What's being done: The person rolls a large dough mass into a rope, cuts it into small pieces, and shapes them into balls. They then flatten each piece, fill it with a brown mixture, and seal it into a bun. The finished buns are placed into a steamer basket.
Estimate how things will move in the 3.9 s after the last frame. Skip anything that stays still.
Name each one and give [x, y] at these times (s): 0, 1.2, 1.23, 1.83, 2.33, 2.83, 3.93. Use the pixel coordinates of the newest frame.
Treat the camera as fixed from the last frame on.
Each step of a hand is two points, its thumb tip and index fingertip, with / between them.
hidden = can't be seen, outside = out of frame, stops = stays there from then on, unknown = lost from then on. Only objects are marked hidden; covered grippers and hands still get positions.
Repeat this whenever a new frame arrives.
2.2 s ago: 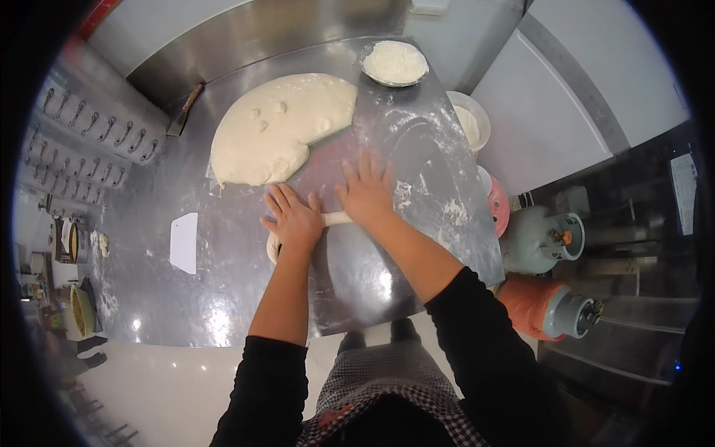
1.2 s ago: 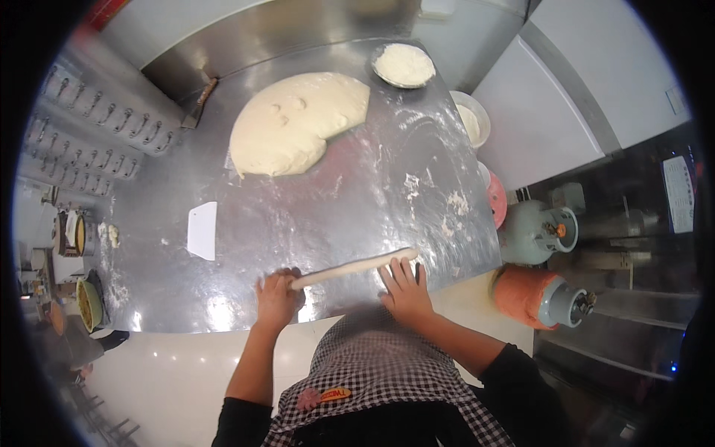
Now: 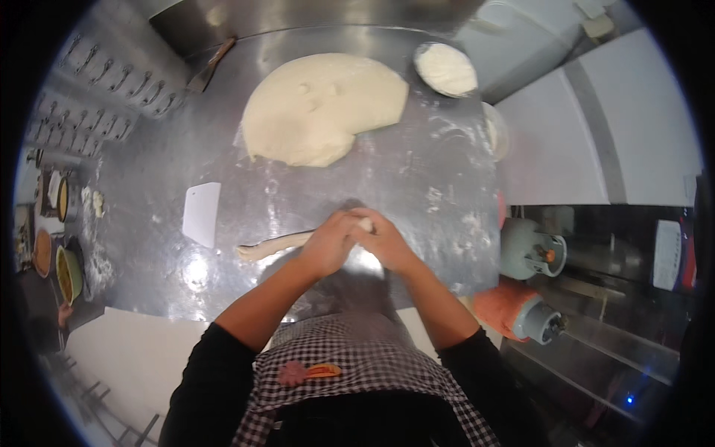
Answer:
long dough rope: [299, 239] [306, 257] [306, 257] [310, 258] [327, 233] [327, 281] [296, 277]
left hand: [352, 235]/[355, 223] [368, 237]/[369, 217] [368, 239]/[369, 219] [349, 282]/[349, 275] [333, 238]/[331, 216] [334, 292]/[332, 283] [313, 290]/[317, 271]
right hand: [351, 228]/[351, 213] [386, 235]/[388, 222] [380, 238]/[383, 224] [348, 254]/[353, 249] [358, 237]/[359, 227] [333, 263]/[338, 259] [344, 235]/[350, 234]

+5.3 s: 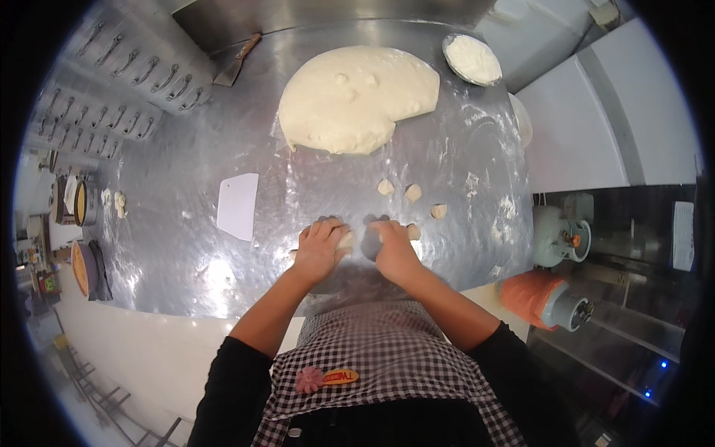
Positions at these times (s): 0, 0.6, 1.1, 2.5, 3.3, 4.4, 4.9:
long dough rope: [341, 241] [336, 275] [323, 252] [308, 234] [319, 257] [332, 255] [330, 265]
left hand: [348, 246]/[347, 222] [344, 283]/[344, 276] [339, 261]/[336, 237] [323, 228]/[304, 197] [316, 271]/[315, 251] [327, 266]/[329, 250] [331, 276]/[332, 274]
right hand: [380, 244]/[374, 224] [340, 267]/[347, 261] [364, 215]/[358, 203] [356, 258]/[347, 249] [309, 266]/[312, 253] [326, 261]/[325, 251] [320, 269]/[325, 265]

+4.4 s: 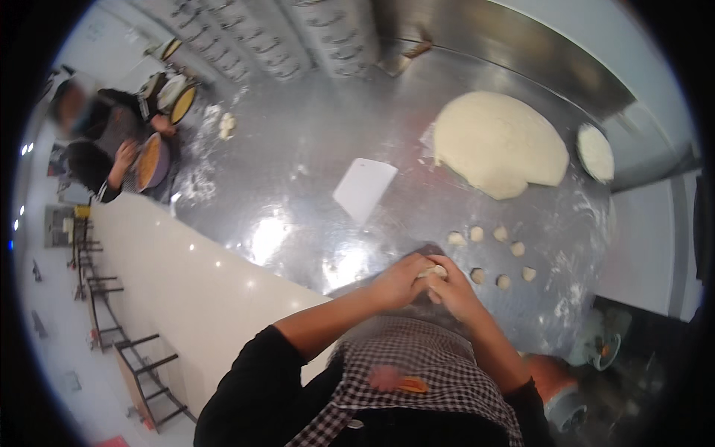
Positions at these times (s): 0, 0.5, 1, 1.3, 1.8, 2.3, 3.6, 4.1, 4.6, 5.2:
white plastic dough scraper: [364, 189] [364, 189] [364, 189] [364, 189] [364, 189] [364, 189] [365, 186] [366, 189] [385, 205] [456, 274]
long dough rope: [432, 272] [429, 280] [417, 292] [396, 251] [407, 264] [441, 299] hidden hidden hidden hidden
bunch of small dough pieces: [493, 254] [493, 254] [493, 254] [493, 254] [493, 254] [493, 254] [493, 254] [493, 254] [493, 254] [518, 260]
left hand: [424, 279]/[431, 266] [425, 289]/[424, 288] [421, 304]/[419, 309] [401, 267]/[404, 237] [400, 272]/[402, 260] [438, 302]/[439, 302] [350, 223]/[342, 209] [366, 209]/[340, 179] [382, 215]/[363, 188] [445, 280]/[439, 269]
right hand: [427, 274]/[425, 265] [423, 279]/[426, 278] [423, 284]/[426, 279] [430, 272]/[427, 262] [409, 272]/[412, 259] [449, 294]/[452, 286] [596, 168]/[595, 158] [515, 265]/[515, 255] [507, 245]/[515, 226] [512, 280]/[525, 259]

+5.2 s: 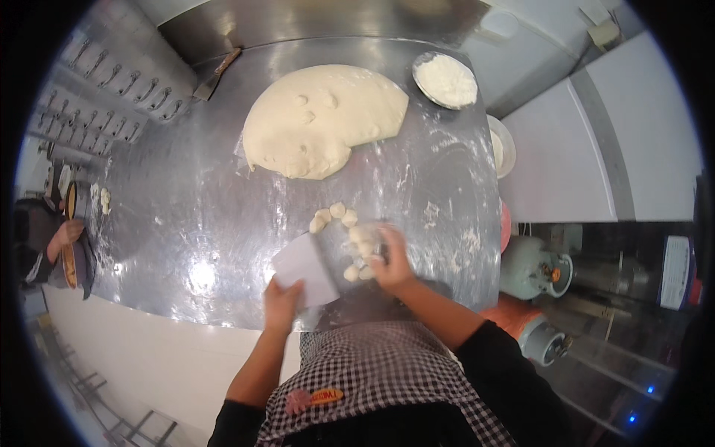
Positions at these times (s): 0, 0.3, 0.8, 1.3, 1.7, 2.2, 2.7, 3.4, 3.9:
white plastic dough scraper: [305, 269] [322, 267] [275, 242] [335, 238] [348, 264] [315, 269] [309, 241] [296, 247] [296, 247]
bunch of small dough pieces: [355, 237] [358, 221] [361, 218] [361, 230] [361, 236] [369, 229] [368, 229] [378, 233] [378, 233]
left hand: [303, 278]/[298, 267] [316, 278]/[312, 270] [285, 244]/[284, 240] [323, 257]/[318, 250] [345, 285]/[344, 275] [312, 285]/[308, 280] [302, 257]/[294, 247] [360, 246]/[367, 243] [385, 287]/[383, 302]
right hand: [373, 255]/[378, 229] [380, 250]/[376, 229] [395, 200]/[391, 178] [382, 229]/[379, 202] [378, 277]/[367, 258] [388, 242]/[388, 219] [367, 213]/[353, 199] [392, 267]/[392, 233] [388, 291]/[373, 281]

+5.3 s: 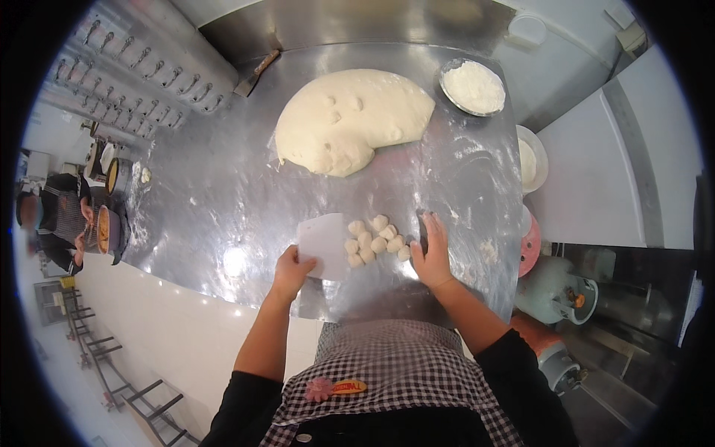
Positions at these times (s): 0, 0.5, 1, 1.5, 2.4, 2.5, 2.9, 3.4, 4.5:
white plastic dough scraper: [322, 245] [346, 257] [169, 233] [213, 237] [364, 146] [365, 146] [338, 249] [362, 171] [437, 222]
thick dough strip: hidden hidden hidden hidden hidden hidden [313, 193] [321, 219] hidden
bunch of small dough pieces: [375, 240] [350, 238] [170, 220] [140, 190] stops
left hand: [318, 262]/[306, 248] [354, 271]/[352, 260] [178, 239]/[178, 230] [202, 253]/[206, 239] [351, 148]/[354, 145] [353, 148]/[356, 146] [325, 229]/[335, 227] [358, 172]/[358, 164] [434, 233]/[423, 227]
right hand: [414, 244]/[423, 216] [342, 247]/[334, 232] [160, 222]/[156, 216] [254, 251]/[256, 231] [393, 280]/[403, 263] [393, 280]/[404, 263] [400, 277]/[410, 261] [404, 278]/[412, 262] [459, 230]/[470, 226]

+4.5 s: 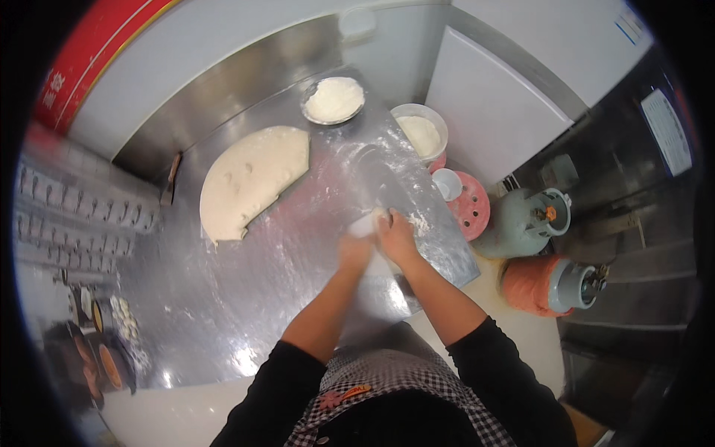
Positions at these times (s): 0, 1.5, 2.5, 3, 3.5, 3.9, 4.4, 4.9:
white plastic dough scraper: [362, 227] [189, 319] stops
thick dough strip: hidden [338, 294] [333, 257] [305, 293] [326, 317] [304, 273] [318, 310] [332, 292]
left hand: [366, 237]/[357, 238] [348, 301]/[330, 273] [358, 260]/[350, 238] [272, 283]/[252, 271] [329, 336]/[311, 315] [282, 263]/[267, 248] [295, 329]/[294, 306] [315, 318]/[301, 299]
right hand: [382, 223]/[393, 214] [400, 243]/[408, 223] [395, 242]/[405, 221] [379, 250]/[381, 229] [327, 329]/[326, 305] [308, 254]/[307, 231] [413, 262]/[413, 242] [367, 292]/[358, 274]

